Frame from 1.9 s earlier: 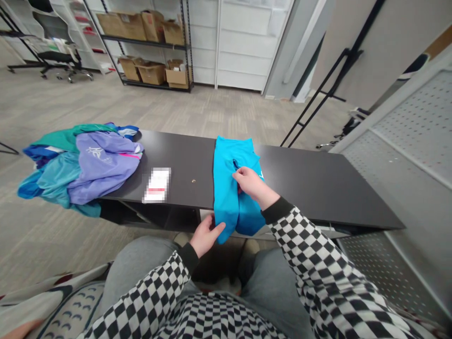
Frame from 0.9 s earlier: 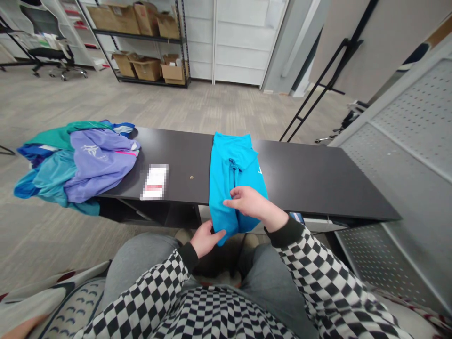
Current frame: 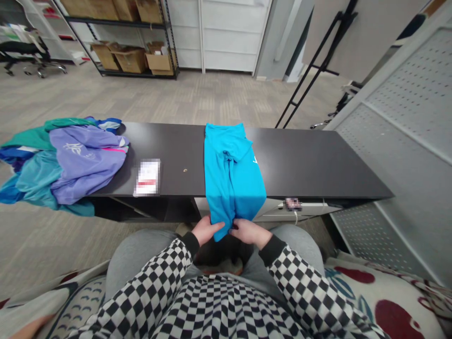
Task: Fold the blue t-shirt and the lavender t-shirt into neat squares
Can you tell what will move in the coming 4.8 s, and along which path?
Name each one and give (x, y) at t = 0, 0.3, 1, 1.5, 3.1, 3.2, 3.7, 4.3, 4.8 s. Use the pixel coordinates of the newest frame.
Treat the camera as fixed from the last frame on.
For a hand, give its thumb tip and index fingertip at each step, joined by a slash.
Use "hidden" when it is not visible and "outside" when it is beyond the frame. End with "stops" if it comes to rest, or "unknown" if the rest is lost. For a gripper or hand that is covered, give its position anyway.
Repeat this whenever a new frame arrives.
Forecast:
bright blue t-shirt with white print: (232, 179) (232, 177) (233, 211) (232, 204) (229, 153) (228, 153) (228, 150) (229, 157) (237, 172)
left hand: (227, 224)/(226, 219) (223, 225)/(222, 223) (197, 271)/(199, 250) (179, 255)/(202, 243) (213, 124)/(207, 123) (214, 127)/(208, 121) (228, 158)/(218, 143) (212, 200)/(218, 181) (209, 200)/(221, 197)
right hand: (232, 232)/(234, 233) (252, 218)/(256, 215) (268, 267)/(267, 241) (281, 259)/(264, 247) (246, 127)/(249, 124) (246, 127)/(248, 120) (231, 150)/(237, 140) (249, 186)/(239, 178) (270, 201)/(258, 197)

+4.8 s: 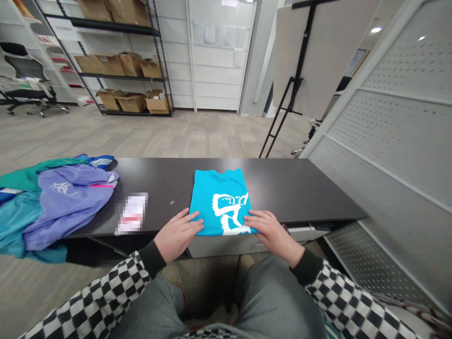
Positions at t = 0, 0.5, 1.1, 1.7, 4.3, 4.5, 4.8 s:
bright blue t-shirt with white print: (221, 202) (288, 226) (271, 185) (273, 182) (284, 179) stops
lavender printed t-shirt: (69, 200) (69, 200) hidden hidden hidden (210, 132) (208, 204)
left hand: (195, 233)/(207, 229) (263, 167)/(258, 171) (249, 159)/(247, 156) (269, 194)/(270, 188) unknown
right hand: (255, 229)/(243, 226) (314, 173)/(307, 174) (276, 160)/(278, 161) (285, 190)/(280, 181) (277, 168)/(274, 151) (261, 148)/(261, 113) (260, 164)/(254, 160)

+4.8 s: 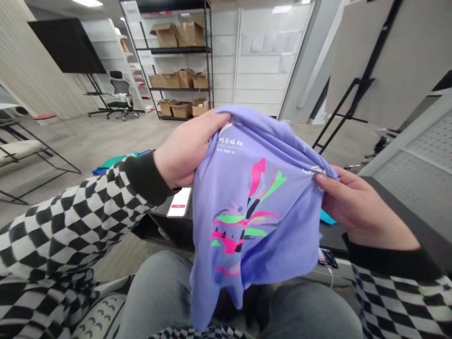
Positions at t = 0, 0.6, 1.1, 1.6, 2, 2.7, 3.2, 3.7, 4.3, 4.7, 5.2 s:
bright blue t-shirt with white print: (327, 217) (327, 217) (327, 217) (327, 217) (327, 217) (347, 194) (361, 201) stops
lavender printed t-shirt: (251, 207) (250, 210) (244, 207) (244, 209) (244, 209) (244, 209) (241, 212) (242, 212) (239, 208) (241, 210) (242, 211)
smartphone with white and red screen: (179, 202) (179, 202) (177, 199) (174, 197) (170, 188) stops
left hand: (227, 136)/(233, 135) (230, 198)/(229, 188) (205, 198)/(200, 183) (182, 201)/(168, 183) (180, 188)/(171, 170) (225, 195)/(223, 181) (226, 185)/(224, 179) (249, 177)/(246, 168) (221, 172)/(219, 167) (231, 177)/(229, 169) (259, 185)/(258, 190)
right hand: (314, 176)/(306, 172) (263, 189)/(263, 178) (256, 207)/(259, 193) (254, 204)/(258, 190) (265, 181)/(265, 173) (321, 183)/(324, 180) (299, 175)/(298, 168) (312, 203)/(310, 205) (279, 184)/(275, 179) (284, 182)/(288, 179) (267, 189)/(266, 188)

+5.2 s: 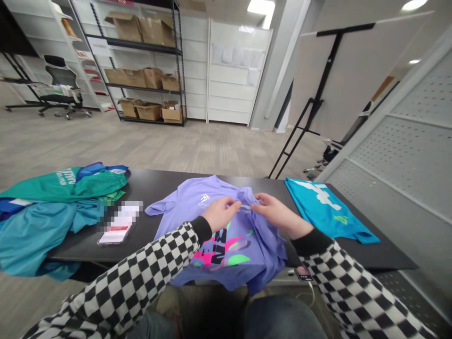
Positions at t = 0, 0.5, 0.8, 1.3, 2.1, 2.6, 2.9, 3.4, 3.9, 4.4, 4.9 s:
lavender printed t-shirt: (222, 234) (213, 244) (217, 209) (233, 224) (224, 232) (225, 227) (223, 226) (221, 226) (216, 227) (217, 225) (210, 223)
left hand: (240, 205)/(238, 208) (273, 217)/(267, 206) (215, 130)/(194, 151) (162, 151)/(170, 164) (188, 177)/(186, 181) (217, 184)/(217, 177) (207, 190)/(201, 179) (183, 186)/(186, 178) (221, 215)/(221, 198) (245, 216)/(244, 200) (274, 217)/(266, 200)
right hand: (248, 207)/(247, 205) (241, 225)/(237, 201) (284, 196)/(278, 197) (334, 174)/(314, 174) (254, 180)/(260, 185) (240, 182)/(240, 176) (247, 191)/(249, 183) (263, 191)/(259, 185) (277, 202)/(273, 193) (288, 194)/(285, 188) (292, 211)/(292, 216)

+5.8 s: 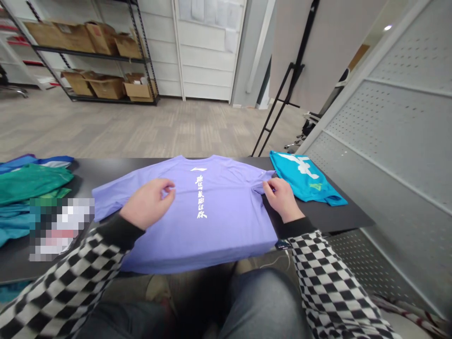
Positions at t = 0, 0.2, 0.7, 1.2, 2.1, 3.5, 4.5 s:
left hand: (173, 192)/(174, 189) (137, 228)/(130, 236) (134, 230)/(127, 237) (101, 195)/(111, 189) (177, 187)/(168, 171) (240, 168)/(237, 161) (241, 172)/(235, 161)
right hand: (264, 183)/(266, 191) (252, 192)/(261, 202) (254, 213)/(257, 207) (237, 205)/(239, 191) (235, 174)/(240, 165) (247, 170)/(248, 161) (284, 183)/(284, 188)

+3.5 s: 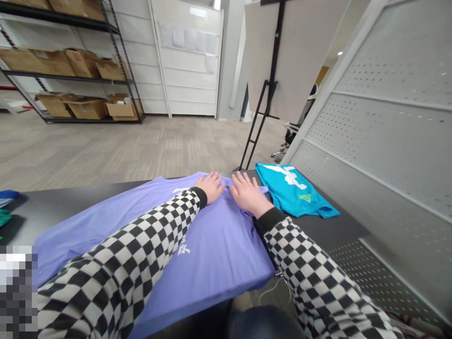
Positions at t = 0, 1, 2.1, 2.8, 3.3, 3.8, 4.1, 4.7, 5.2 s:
right hand: (231, 188)/(232, 177) (272, 199)/(273, 203) (264, 204)/(271, 213) (271, 204)/(273, 201) (273, 198)/(273, 194) (231, 194)/(233, 184) (235, 192)/(245, 181) (231, 192)/(234, 182) (248, 186)/(260, 180)

